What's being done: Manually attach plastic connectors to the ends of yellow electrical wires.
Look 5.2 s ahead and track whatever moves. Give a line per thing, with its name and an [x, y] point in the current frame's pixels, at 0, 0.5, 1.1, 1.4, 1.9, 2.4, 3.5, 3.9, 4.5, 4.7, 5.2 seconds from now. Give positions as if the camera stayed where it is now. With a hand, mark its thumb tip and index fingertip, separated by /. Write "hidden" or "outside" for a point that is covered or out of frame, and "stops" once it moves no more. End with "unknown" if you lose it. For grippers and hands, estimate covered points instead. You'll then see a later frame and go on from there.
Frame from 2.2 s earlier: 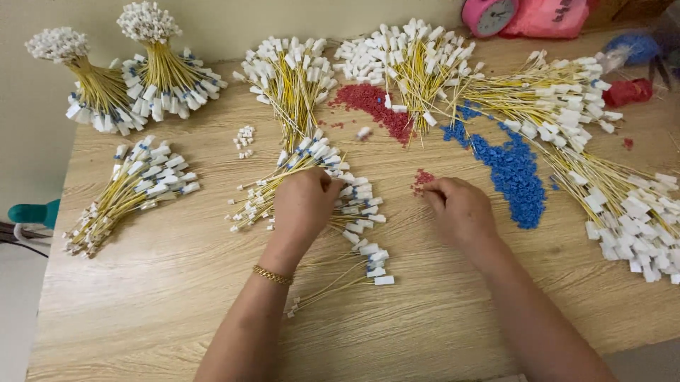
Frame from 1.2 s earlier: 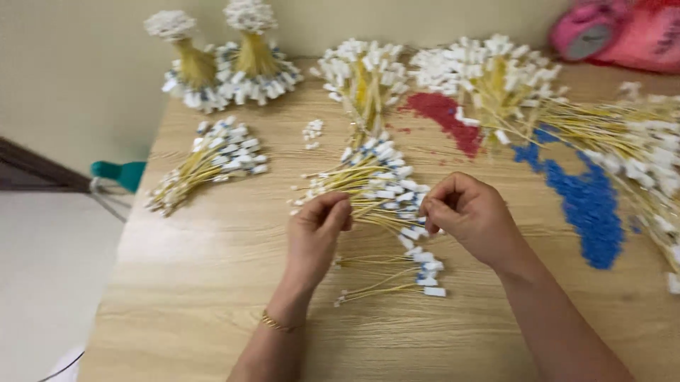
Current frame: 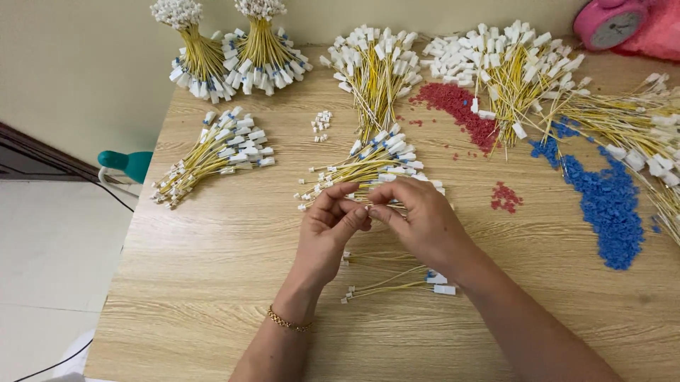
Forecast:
yellow wire with white connectors: [370, 209] [372, 217] [343, 261] [374, 256] [374, 256] [374, 256] [374, 256] hidden hidden hidden hidden
yellow wire with white connectors: hidden hidden hidden hidden hidden hidden [356, 169] [375, 209] stops
left hand: [361, 211]/[356, 188] [363, 218]/[359, 188] [318, 213]/[319, 199] [330, 166]/[327, 164] [336, 166]/[329, 168] [334, 170]/[330, 171] [323, 165]/[326, 159] [355, 205]/[362, 194] [356, 201]/[361, 202] [358, 204]/[354, 193] [362, 208]/[359, 192]
right hand: [373, 210]/[376, 199] [383, 222]/[374, 216] [350, 271]/[342, 257] [430, 217]/[425, 207] [449, 163]/[455, 164] [448, 161]/[457, 161] [417, 200]/[411, 187] [381, 213]/[381, 200] [375, 212]/[372, 205] stops

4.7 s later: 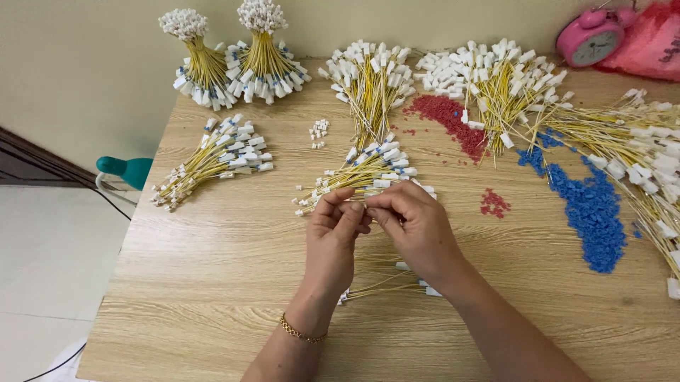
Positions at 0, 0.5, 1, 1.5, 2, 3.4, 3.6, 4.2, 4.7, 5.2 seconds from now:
yellow wire with white connectors: [368, 208] [369, 208] [370, 212] [368, 215] [355, 230] [365, 273] [365, 273] hidden hidden hidden
yellow wire with white connectors: hidden hidden hidden hidden hidden hidden [356, 175] [364, 201] [363, 202] [366, 206]
left hand: [356, 205]/[353, 195] [361, 209]/[358, 194] [358, 211]/[356, 195] [358, 214]/[353, 195] [340, 227]/[337, 202] [335, 174]/[328, 168] [329, 176]/[327, 172] [347, 196]/[353, 193] [349, 199]/[349, 193] [356, 206]/[353, 190]
right hand: [373, 212]/[369, 204] [373, 213]/[372, 204] [376, 214]/[372, 209] [377, 218]/[370, 214] [360, 235]/[356, 228] [439, 157]/[447, 157] [422, 175]/[423, 174] [377, 213]/[370, 204] [365, 208]/[369, 199] [368, 211]/[367, 206]

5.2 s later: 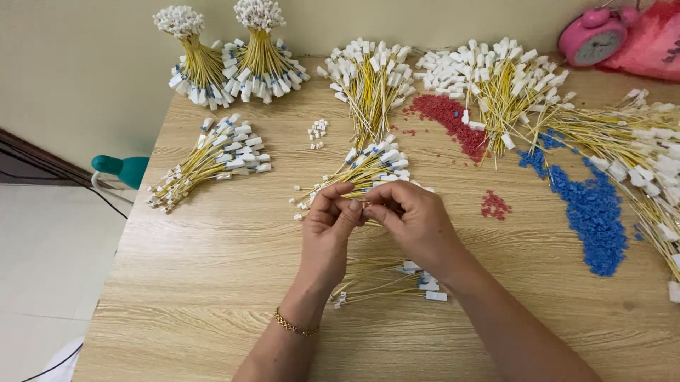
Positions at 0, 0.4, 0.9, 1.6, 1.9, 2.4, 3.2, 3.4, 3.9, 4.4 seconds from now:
yellow wire with white connectors: [365, 205] [361, 209] [356, 216] [371, 275] [371, 275] hidden hidden hidden hidden hidden
yellow wire with white connectors: hidden hidden hidden hidden hidden [374, 219] [385, 224] [381, 228] [376, 229] [379, 247]
left hand: [356, 204]/[352, 189] [349, 205]/[345, 186] [347, 223]/[350, 206] [309, 187]/[307, 181] [327, 188]/[322, 185] [354, 218]/[346, 215] [363, 216]/[365, 211] [365, 222]/[366, 212] [367, 231]/[364, 208] [366, 249]/[363, 220]
right hand: [367, 210]/[366, 204] [370, 213]/[364, 205] [371, 212]/[366, 206] [436, 155]/[445, 159] [434, 174]/[441, 171] [438, 203]/[432, 193] [392, 221]/[388, 211] [382, 225]/[380, 214] [378, 237]/[374, 228] [380, 248]/[372, 243]

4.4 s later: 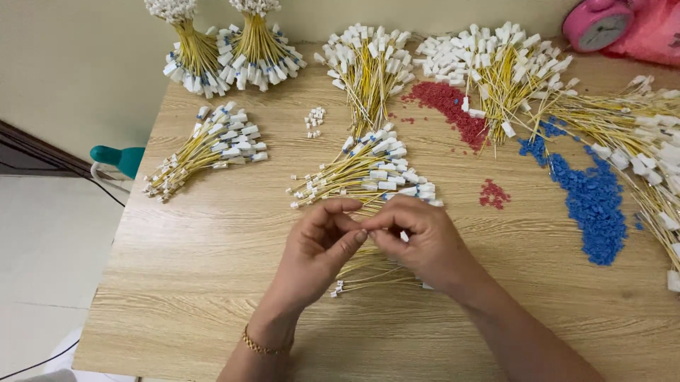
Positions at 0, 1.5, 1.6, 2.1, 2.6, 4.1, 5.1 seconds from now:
yellow wire with white connectors: hidden [371, 206] [370, 209] [354, 205] [357, 205] [384, 250] hidden
left hand: [361, 236]/[358, 206] [345, 207]/[348, 197] [345, 206]/[348, 198] [328, 193]/[332, 192] [345, 207]/[341, 190] [353, 244]/[357, 228] [329, 172]/[321, 171]
right hand: [375, 235]/[367, 230] [412, 175]/[415, 172] [394, 193]/[390, 187] [368, 211]/[363, 204] [360, 210]/[359, 199] [408, 188]/[404, 189] [461, 153]/[466, 154]

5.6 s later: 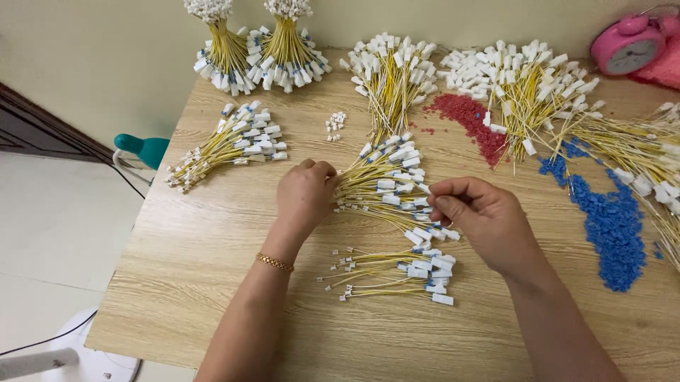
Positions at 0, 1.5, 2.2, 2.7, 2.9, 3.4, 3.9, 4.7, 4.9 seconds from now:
yellow wire with white connectors: [363, 183] [376, 213] [381, 220] [392, 224] [393, 224] [398, 225] [388, 225] stops
left hand: [337, 178]/[331, 177] [364, 217]/[365, 211] [369, 220]/[368, 205] [365, 218]/[365, 204] [365, 219]/[365, 205] [369, 220]/[367, 211] [368, 221]/[365, 212] [372, 226]/[371, 211] [372, 225]/[369, 208]
right hand: [443, 201]/[436, 194] [384, 218]/[384, 209] [384, 223]/[386, 213] [388, 227]/[381, 215] [386, 229]/[383, 218] stops

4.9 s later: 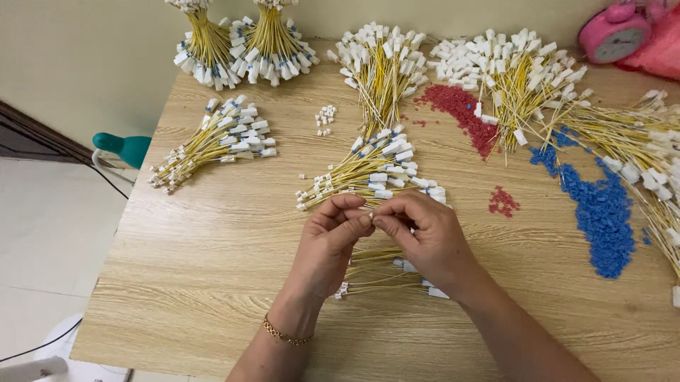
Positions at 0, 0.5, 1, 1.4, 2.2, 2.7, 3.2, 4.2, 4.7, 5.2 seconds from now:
yellow wire with white connectors: [375, 216] [377, 223] [371, 234] hidden hidden hidden hidden hidden hidden hidden
yellow wire with white connectors: hidden hidden hidden hidden [354, 176] [355, 181] [369, 204] [371, 201] [381, 203] [381, 206]
left hand: [362, 219]/[359, 203] [366, 221]/[363, 203] [360, 233]/[360, 217] [316, 162]/[314, 157] [331, 163]/[327, 158] [327, 170]/[323, 164] [332, 183]/[331, 184] [358, 195]/[363, 189] [358, 200]/[352, 184] [367, 201]/[362, 180]
right hand: [377, 222]/[378, 214] [383, 226]/[379, 218] [373, 233]/[369, 228] [364, 248]/[357, 237] [494, 198]/[488, 184] [483, 191]/[483, 189] [482, 187]/[484, 182] [374, 197]/[367, 186] [381, 195]/[378, 185] [381, 206]/[385, 193]

